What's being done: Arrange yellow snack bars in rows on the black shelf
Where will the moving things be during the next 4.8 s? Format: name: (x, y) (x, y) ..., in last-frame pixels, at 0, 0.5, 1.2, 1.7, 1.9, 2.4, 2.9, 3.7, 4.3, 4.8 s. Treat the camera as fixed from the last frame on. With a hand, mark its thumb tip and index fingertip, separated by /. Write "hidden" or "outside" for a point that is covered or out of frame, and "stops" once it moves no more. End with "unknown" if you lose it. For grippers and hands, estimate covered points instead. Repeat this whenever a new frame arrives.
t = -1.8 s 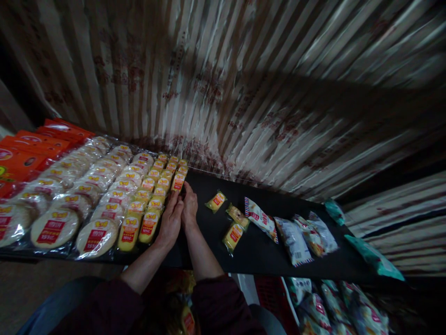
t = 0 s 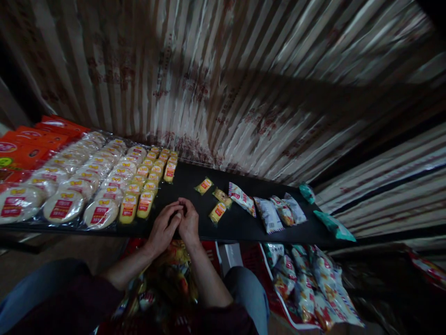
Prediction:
yellow snack bar with red label: hidden hidden hidden hidden (173, 268) (184, 262) (192, 249) (192, 226) (185, 209) (177, 195)
left hand: (178, 214)/(184, 209) (172, 263)/(181, 258) (161, 273)/(171, 252) (170, 271)/(178, 264) (175, 263)/(179, 257) (187, 255)/(187, 253) (194, 245)/(194, 234) (188, 234)/(183, 228) (183, 216)/(180, 216) (175, 202)/(172, 200)
right hand: (181, 209)/(178, 199) (180, 256)/(173, 246) (182, 263)/(178, 248) (181, 257)/(176, 255) (183, 254)/(178, 258) (191, 264)/(188, 250) (202, 254)/(198, 243) (202, 232)/(203, 220) (191, 215)/(194, 208) (182, 201)/(183, 197)

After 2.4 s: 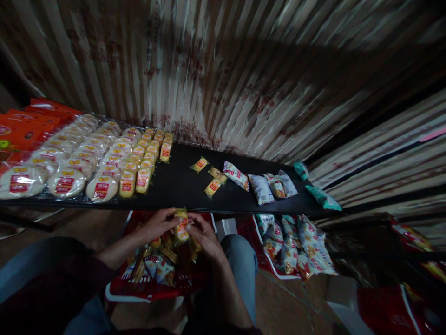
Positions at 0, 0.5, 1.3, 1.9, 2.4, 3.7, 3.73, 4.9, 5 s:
yellow snack bar with red label: (181, 226) (188, 216) (187, 197) (181, 183) (173, 171) (170, 162) (170, 162) (165, 157) (166, 158)
left hand: (184, 220)/(184, 220) (190, 212)/(190, 204) (184, 203)/(180, 199) (179, 188)/(176, 189) (172, 177)/(169, 176) (170, 174)/(170, 165) stops
right hand: (187, 227)/(185, 217) (197, 220)/(194, 212) (196, 201)/(198, 192) (186, 188)/(190, 183) (177, 176)/(179, 173) (170, 171)/(174, 166) (170, 171)/(173, 166) (170, 170)/(170, 164) (170, 170)/(170, 164)

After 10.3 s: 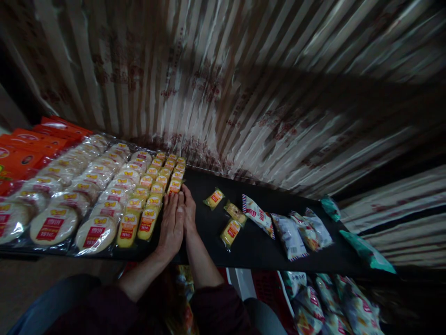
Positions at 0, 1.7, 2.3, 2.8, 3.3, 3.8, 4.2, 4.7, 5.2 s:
yellow snack bar with red label: hidden hidden hidden (186, 293) (194, 297) (197, 292) (192, 255) (190, 244) (185, 237)
left hand: (181, 208)/(180, 194) (175, 310)/(183, 294) (167, 296)/(171, 285) (178, 294)/(179, 282) (178, 292)/(182, 281) (185, 294)/(192, 272) (193, 264)/(189, 239) (185, 241)/(185, 226) (181, 235)/(184, 227)
right hand: (180, 193)/(181, 184) (175, 299)/(171, 279) (166, 305)/(167, 282) (182, 303)/(180, 282) (201, 299)/(195, 283) (212, 301)/(205, 274) (206, 285)/(201, 250) (210, 273)/(206, 242) (208, 273)/(202, 246)

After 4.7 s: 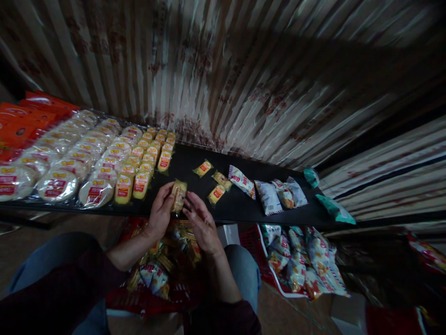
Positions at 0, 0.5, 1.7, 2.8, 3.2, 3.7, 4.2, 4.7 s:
yellow snack bar with red label: (178, 196) (176, 194) (179, 190) (181, 186) (175, 183) (171, 176) (168, 169) (165, 165)
left hand: (174, 195)/(175, 185) (172, 193)/(175, 187) (175, 196)/(178, 189) (181, 188)/(176, 189) (174, 186)/(172, 187) (165, 185)/(171, 180) (169, 182)/(170, 170) (168, 179)/(168, 168)
right hand: (193, 213)/(192, 195) (192, 213)/(188, 197) (182, 215)/(177, 201) (183, 204)/(185, 191) (175, 200)/(177, 188) (174, 188)/(171, 183) (170, 182)/(171, 172) (172, 181)/(170, 170)

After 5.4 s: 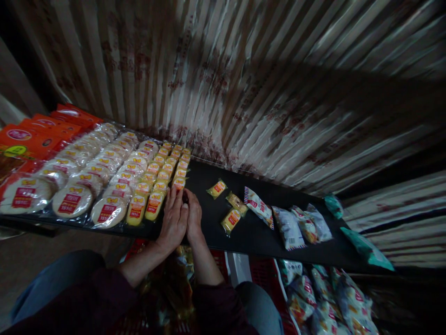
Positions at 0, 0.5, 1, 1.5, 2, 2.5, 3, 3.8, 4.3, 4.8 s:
right hand: (185, 201)/(182, 190) (184, 198)/(183, 188) (188, 192)/(186, 184) (185, 192)/(184, 180) (183, 192)/(182, 180) (197, 176)/(192, 171) (196, 176)/(189, 170) (198, 242)/(188, 239) (177, 263)/(174, 256) (176, 264)/(173, 253)

